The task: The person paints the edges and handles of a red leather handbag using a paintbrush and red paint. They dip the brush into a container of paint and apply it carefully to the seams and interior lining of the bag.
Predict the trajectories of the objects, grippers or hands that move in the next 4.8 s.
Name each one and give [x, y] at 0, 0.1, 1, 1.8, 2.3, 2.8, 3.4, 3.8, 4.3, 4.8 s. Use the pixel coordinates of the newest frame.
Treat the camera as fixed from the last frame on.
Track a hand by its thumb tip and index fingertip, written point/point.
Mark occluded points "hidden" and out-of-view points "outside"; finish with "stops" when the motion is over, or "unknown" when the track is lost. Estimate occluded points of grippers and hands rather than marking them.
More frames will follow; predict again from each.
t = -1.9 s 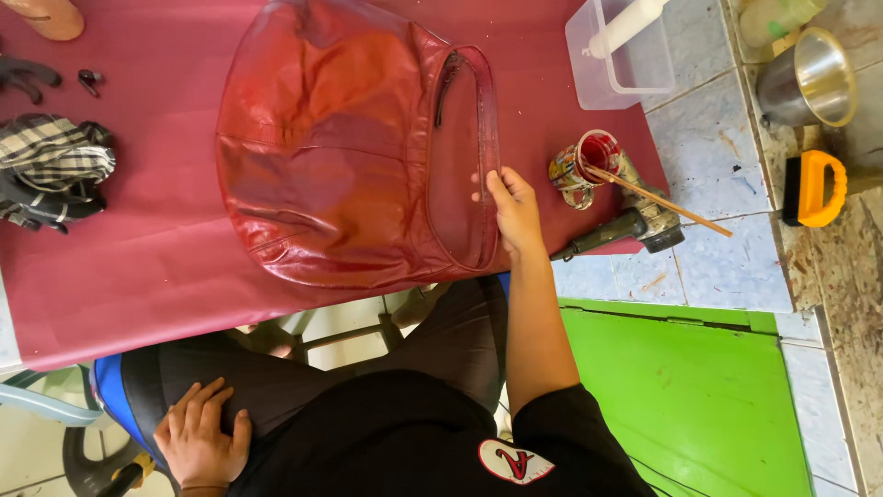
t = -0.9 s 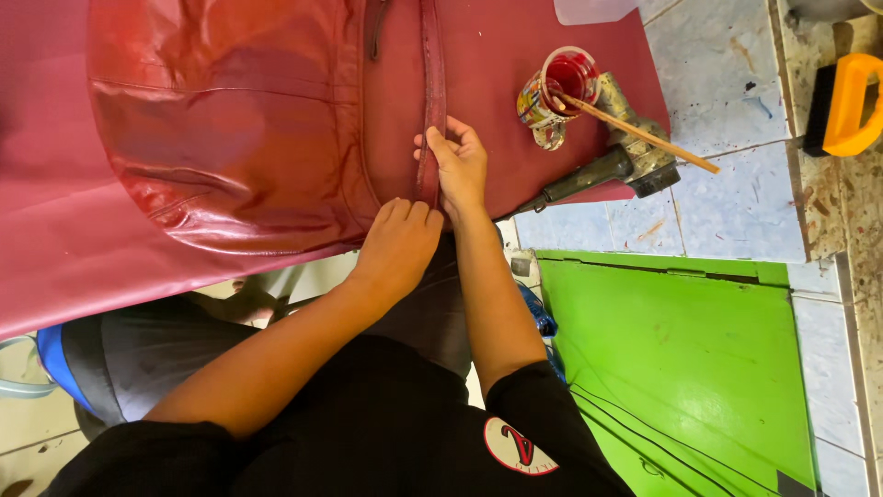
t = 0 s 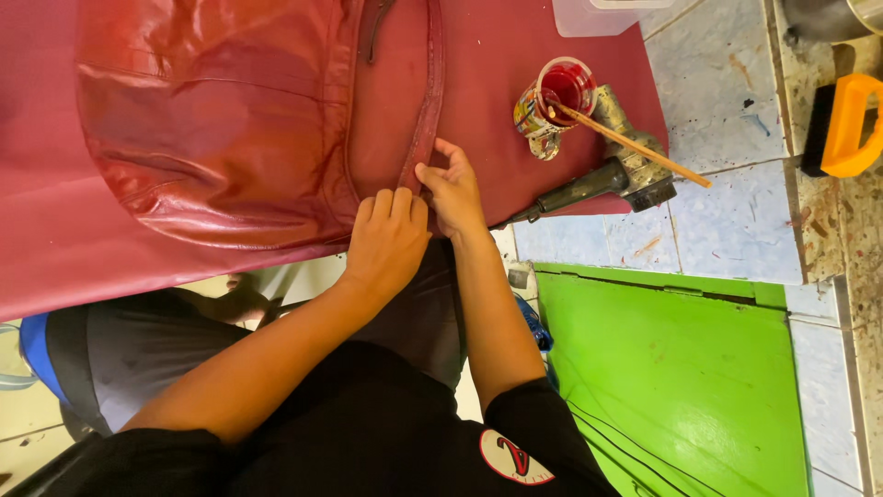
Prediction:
long wooden paintbrush: [628, 144] [628, 144] [628, 144] [639, 139] [617, 173] [607, 175] [612, 162] [617, 163] [623, 171] [606, 182]
left hand: [422, 232]/[412, 203] [424, 233]/[416, 186] [455, 244]/[434, 199] [454, 245]/[435, 200] [460, 248]/[438, 191] [457, 244]/[436, 196] stops
right hand: [415, 166]/[431, 141] [420, 169]/[440, 135] [459, 169]/[467, 146] [643, 112]/[624, 108] [604, 147]/[612, 156] [600, 155]/[605, 163] [614, 146]/[613, 157] [619, 140]/[617, 153] [632, 153]/[628, 166] [608, 153]/[615, 162]

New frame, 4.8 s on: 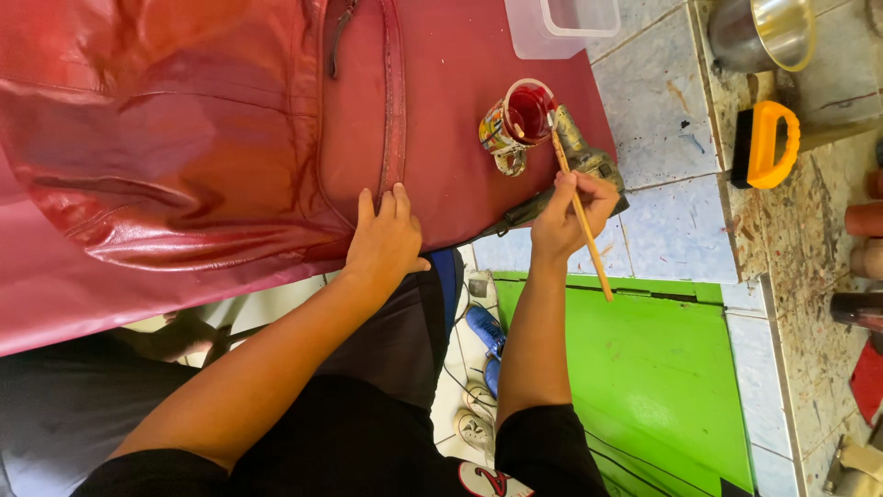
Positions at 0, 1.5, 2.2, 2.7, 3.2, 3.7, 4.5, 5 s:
red leather handbag: [174, 121] [186, 133] [174, 123] [97, 136] [113, 145] [99, 141] [110, 135] [82, 121]
long wooden paintbrush: [577, 202] [561, 276] [643, 244] [591, 166] [596, 177] stops
left hand: [427, 266]/[405, 218] [396, 206]/[401, 209] [349, 250]/[352, 251] [270, 292]/[273, 290] [288, 323]/[311, 328] [255, 285]/[273, 284] [271, 283]/[280, 291] [257, 275]/[259, 280]
right hand: [575, 174]/[581, 181] [565, 254]/[577, 266] [632, 210]/[639, 219] [566, 138]/[580, 136] [413, 214]/[418, 213] [367, 144]/[371, 148] [375, 83]/[376, 95] [400, 69]/[384, 77]

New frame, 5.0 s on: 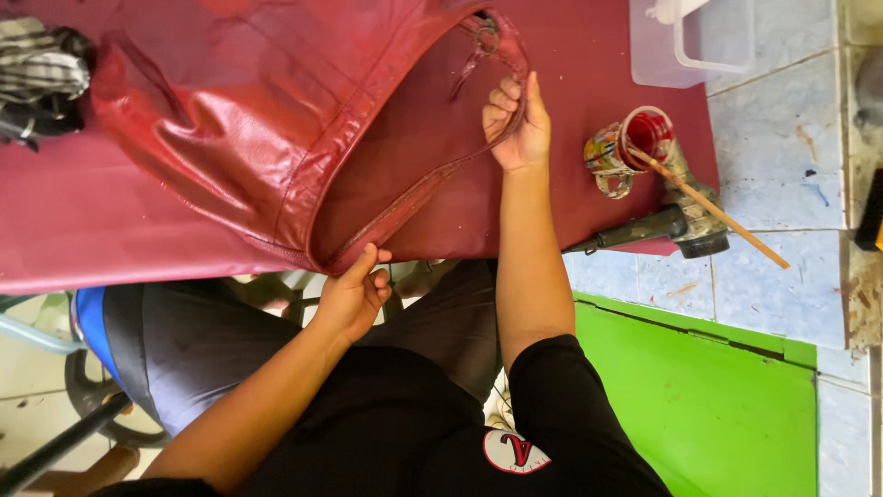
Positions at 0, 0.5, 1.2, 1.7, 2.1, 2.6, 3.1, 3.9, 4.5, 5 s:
red leather handbag: [276, 90] [305, 108] [307, 117] [285, 102] [279, 66] [309, 38] [361, 34] [356, 5] [348, 10] [345, 50]
left hand: [374, 243]/[374, 248] [343, 262]/[346, 285] [332, 255]/[328, 252] [295, 256]/[301, 252] [233, 250]/[236, 245] [104, 137]/[109, 105] [241, 120]/[252, 115] [224, 66]/[247, 68] [244, 123]/[264, 117] [277, 188]/[283, 183]
right hand: [533, 76]/[518, 81] [537, 84]/[525, 76] [518, 100]/[505, 103] [519, 113]/[514, 103] [556, 141]/[559, 127] [740, 157]/[780, 111] [628, 146]/[627, 145] [625, 92]/[621, 65] [566, 119]/[563, 103] [516, 160]/[513, 152]

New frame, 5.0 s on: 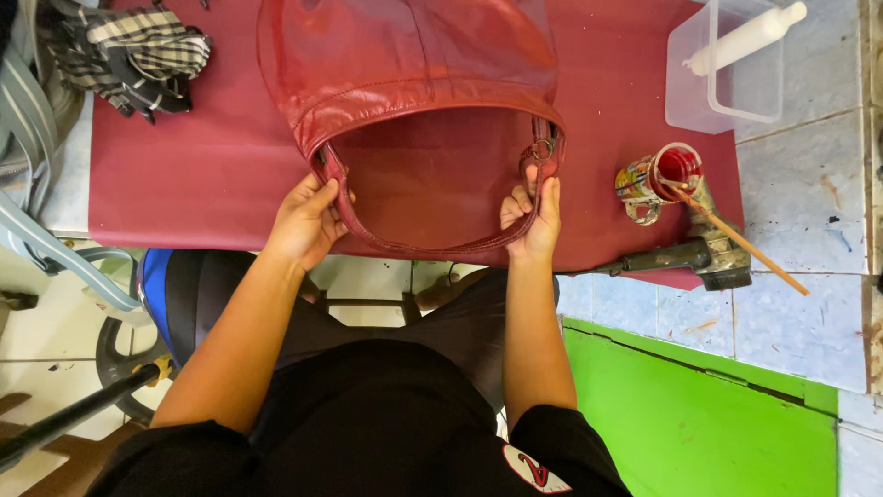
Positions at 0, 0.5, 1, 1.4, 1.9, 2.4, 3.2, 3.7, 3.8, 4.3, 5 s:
red leather handbag: [414, 69] [419, 99] [418, 122] [424, 105] [411, 105] [399, 106] [418, 64] [414, 68] [412, 69] [413, 74] [423, 89]
long wooden paintbrush: [734, 237] [734, 237] [734, 237] [734, 237] [734, 237] [737, 235] [700, 258] [691, 255] [690, 258] [698, 273] [702, 279]
left hand: [336, 181]/[341, 178] [330, 211]/[307, 189] [365, 262]/[367, 243] [402, 234]/[389, 224] [413, 232]/[413, 214] [411, 238]/[409, 217] [416, 243]/[414, 211] [416, 241]/[413, 211] [415, 241]/[412, 211] [416, 239]/[412, 209] [409, 227]/[411, 205]
right hand: [551, 180]/[549, 172] [523, 197]/[531, 190] [443, 265]/[451, 254] [470, 233]/[476, 227] [535, 251]/[541, 247] [726, 227]/[768, 232] [698, 249]/[697, 234] [687, 252]/[689, 234] [686, 254]/[687, 235] [694, 264]/[695, 250] [701, 261]/[707, 259]

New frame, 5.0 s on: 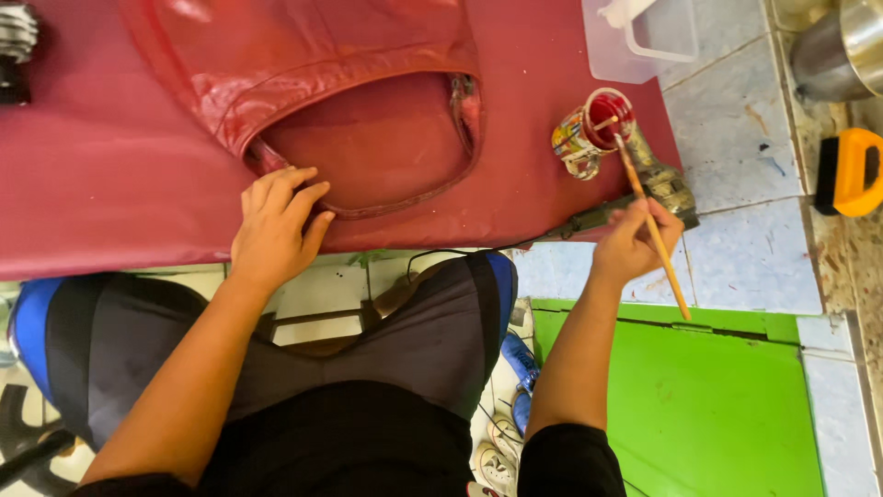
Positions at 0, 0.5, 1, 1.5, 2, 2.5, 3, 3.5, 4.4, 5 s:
long wooden paintbrush: [648, 221] [649, 307] [444, 280] [272, 242] [232, 214] [218, 206] [226, 219] [238, 236] [229, 234] [225, 232]
left hand: [329, 212]/[326, 186] [278, 246]/[282, 245] [344, 312]/[343, 304] [349, 300]/[345, 298] stops
right hand: [646, 204]/[651, 202] [677, 342]/[672, 337] [448, 265]/[452, 255] [300, 224]/[302, 224] [269, 198]/[274, 205] [258, 187]/[260, 201] [265, 200]/[266, 216] [274, 213]/[280, 226] [271, 206]/[272, 222] [264, 220]/[277, 226]

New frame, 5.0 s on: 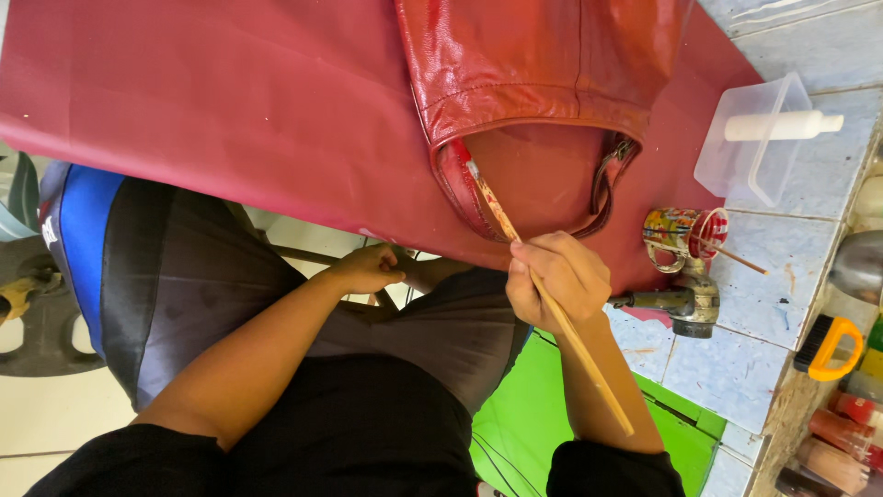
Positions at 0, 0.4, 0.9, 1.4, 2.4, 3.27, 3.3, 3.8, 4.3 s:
red leather handbag: [538, 69] [538, 69] [538, 69] [538, 69] [538, 69] [505, 92] [506, 91] [511, 88] [510, 83]
long wooden paintbrush: [544, 287] [545, 290] [550, 307] [547, 288] [562, 298] [557, 297] [558, 295] [575, 275] [576, 279]
left hand: [405, 278]/[394, 266] [405, 277]/[391, 266] [404, 280]/[391, 269] [291, 334]/[286, 318] [473, 163]/[458, 162] [468, 105]/[471, 103] stops
right hand: [519, 254]/[512, 255] [524, 258]/[518, 259] [538, 278]/[529, 279] [546, 265]/[543, 265] [564, 277]/[559, 276] [557, 270]/[561, 270] [558, 267]/[562, 267] [585, 240]/[578, 247] [588, 242]/[577, 247]

